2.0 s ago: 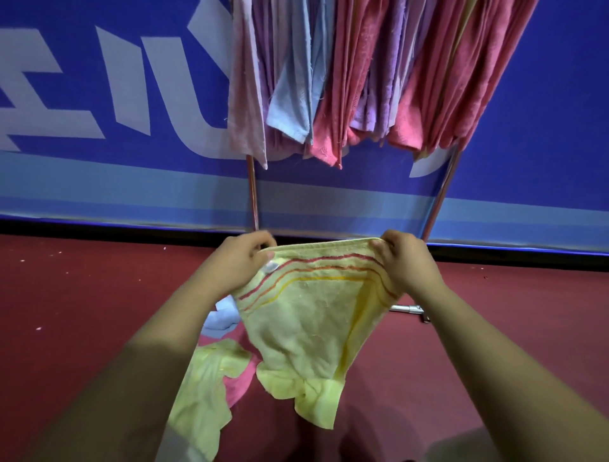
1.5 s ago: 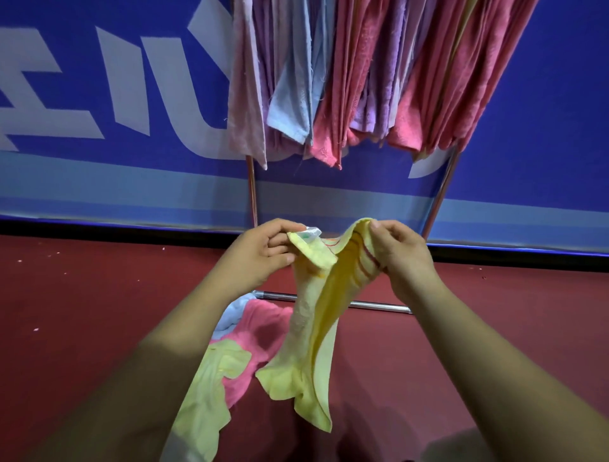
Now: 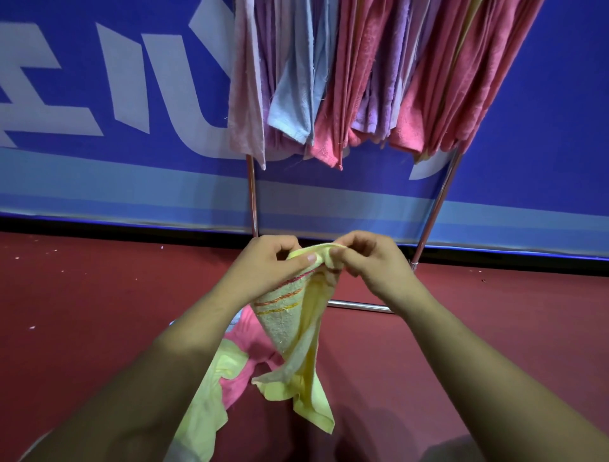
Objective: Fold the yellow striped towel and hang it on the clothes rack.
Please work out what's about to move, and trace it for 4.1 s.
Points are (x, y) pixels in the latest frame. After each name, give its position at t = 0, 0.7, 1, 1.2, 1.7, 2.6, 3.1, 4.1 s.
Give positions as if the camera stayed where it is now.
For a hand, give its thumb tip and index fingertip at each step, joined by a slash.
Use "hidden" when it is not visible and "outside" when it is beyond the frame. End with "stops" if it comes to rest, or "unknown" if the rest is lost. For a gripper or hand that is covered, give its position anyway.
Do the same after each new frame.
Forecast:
yellow striped towel: (298, 329) (307, 327) (324, 301) (356, 207) (384, 209) (452, 314) (396, 275) (396, 269)
left hand: (316, 258)/(295, 269) (280, 235)/(277, 234) (292, 167)/(287, 166) outside outside outside outside outside
right hand: (334, 251)/(334, 256) (369, 240)/(366, 241) (397, 181)/(400, 179) outside outside outside outside outside/(488, 4)

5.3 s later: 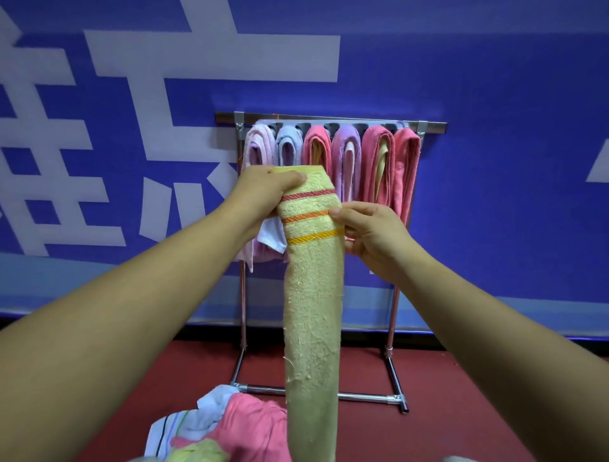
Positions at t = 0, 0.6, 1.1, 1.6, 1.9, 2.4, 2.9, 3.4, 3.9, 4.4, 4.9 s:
yellow striped towel: (313, 314) (321, 311) (310, 298) (330, 288) (328, 299) (314, 309) (334, 289) (339, 280) (398, 230) (416, 182) (396, 181)
left hand: (303, 179)/(301, 182) (318, 238)/(320, 229) (308, 202)/(307, 194) (322, 258)/(323, 257) (331, 258)/(330, 253) (310, 224)/(308, 221) (323, 249)/(323, 245) (365, 200)/(367, 200) (401, 168)/(403, 173) (425, 121)/(427, 124) (399, 126)/(397, 127)
right hand: (329, 212)/(324, 217) (339, 189)/(340, 196) (331, 249)/(323, 253) (339, 204)/(335, 213) (344, 206)/(334, 215) (333, 252)/(328, 253) (342, 218)/(338, 222) (388, 197)/(403, 221) (403, 157)/(397, 177) (446, 108)/(430, 123) (409, 125)/(408, 130)

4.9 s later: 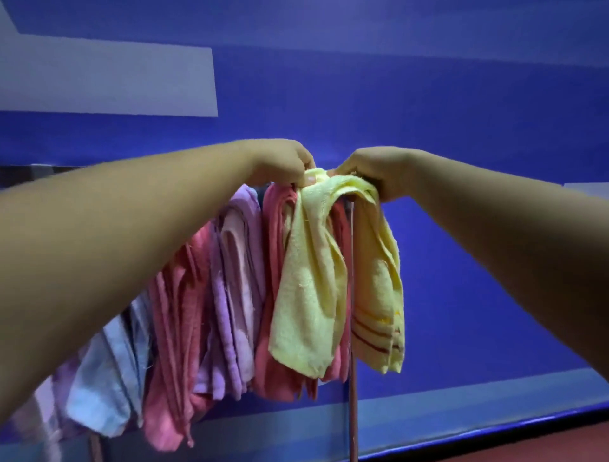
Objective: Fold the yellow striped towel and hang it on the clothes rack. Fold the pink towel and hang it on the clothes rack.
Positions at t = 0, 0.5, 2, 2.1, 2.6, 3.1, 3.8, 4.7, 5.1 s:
yellow striped towel: (324, 267) (317, 276) (342, 288) (344, 287) (346, 298) (325, 329) outside stops
left hand: (315, 180)/(313, 182) (314, 185)/(310, 173) (343, 218)/(357, 227) (346, 226)/(356, 239) (351, 270)/(353, 263) (290, 395)/(291, 400) outside outside outside
right hand: (332, 179)/(330, 187) (327, 182)/(329, 192) (365, 212)/(334, 230) (366, 216)/(336, 237) (366, 240)/(343, 255) (328, 360)/(341, 359) outside outside outside

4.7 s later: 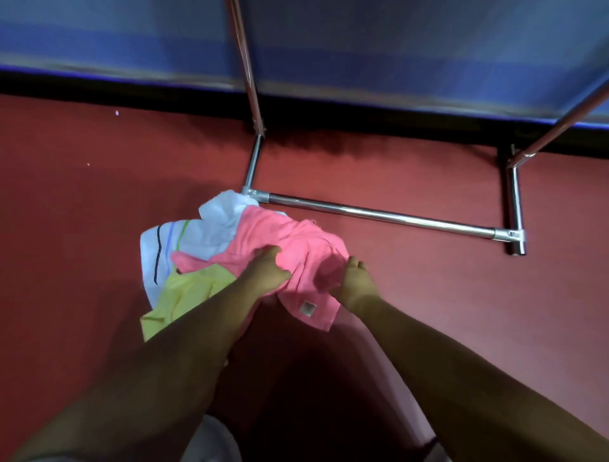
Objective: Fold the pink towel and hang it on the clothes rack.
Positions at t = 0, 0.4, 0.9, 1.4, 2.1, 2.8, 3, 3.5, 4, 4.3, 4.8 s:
pink towel: (285, 252) (287, 261) (333, 254) hidden hidden hidden hidden hidden hidden hidden hidden
left hand: (286, 275)/(277, 250) (299, 289)/(291, 290) (312, 190)/(303, 191) unknown
right hand: (325, 288)/(349, 266) (328, 295)/(327, 302) (433, 167)/(449, 188) unknown

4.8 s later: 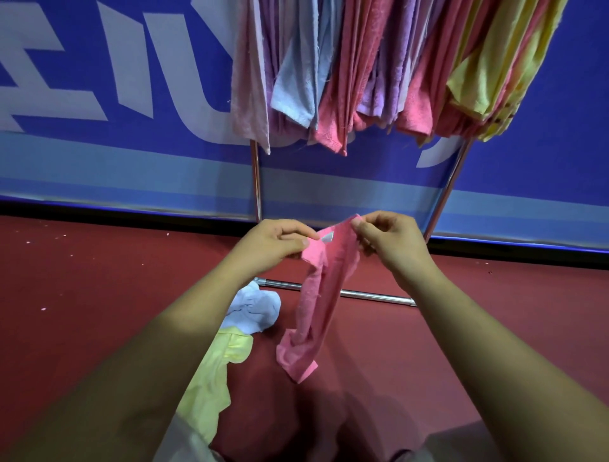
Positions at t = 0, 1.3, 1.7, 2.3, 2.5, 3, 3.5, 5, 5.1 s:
pink towel: (319, 295) (322, 296) (320, 279) (375, 210) (373, 227) (393, 254) (398, 240) (346, 226) (347, 226)
left hand: (304, 246)/(318, 241) (291, 240)/(277, 244) (294, 188)/(289, 196) outside outside outside/(511, 11) outside outside outside
right hand: (356, 218)/(356, 234) (375, 232)/(376, 233) (384, 209)/(385, 200) outside outside outside outside outside/(448, 5) outside

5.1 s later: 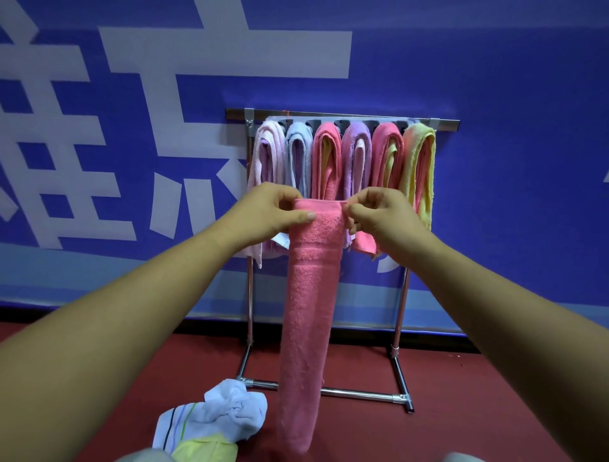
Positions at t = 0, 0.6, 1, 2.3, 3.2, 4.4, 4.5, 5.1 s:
pink towel: (308, 319) (311, 317) (306, 307) (323, 285) (307, 297) (283, 253) (280, 245) (265, 210)
left hand: (316, 216)/(303, 219) (315, 194)/(313, 188) (301, 186)/(299, 198) (301, 215)/(315, 235) (307, 233)/(311, 222) (281, 177)/(292, 172) (274, 166)/(279, 164) (273, 161)/(277, 166)
right hand: (347, 213)/(346, 218) (322, 216)/(317, 220) (323, 238)/(323, 241) (329, 232)/(325, 241) (330, 238)/(321, 242) (289, 166)/(276, 177) (283, 164)/(270, 180) (295, 160)/(291, 168)

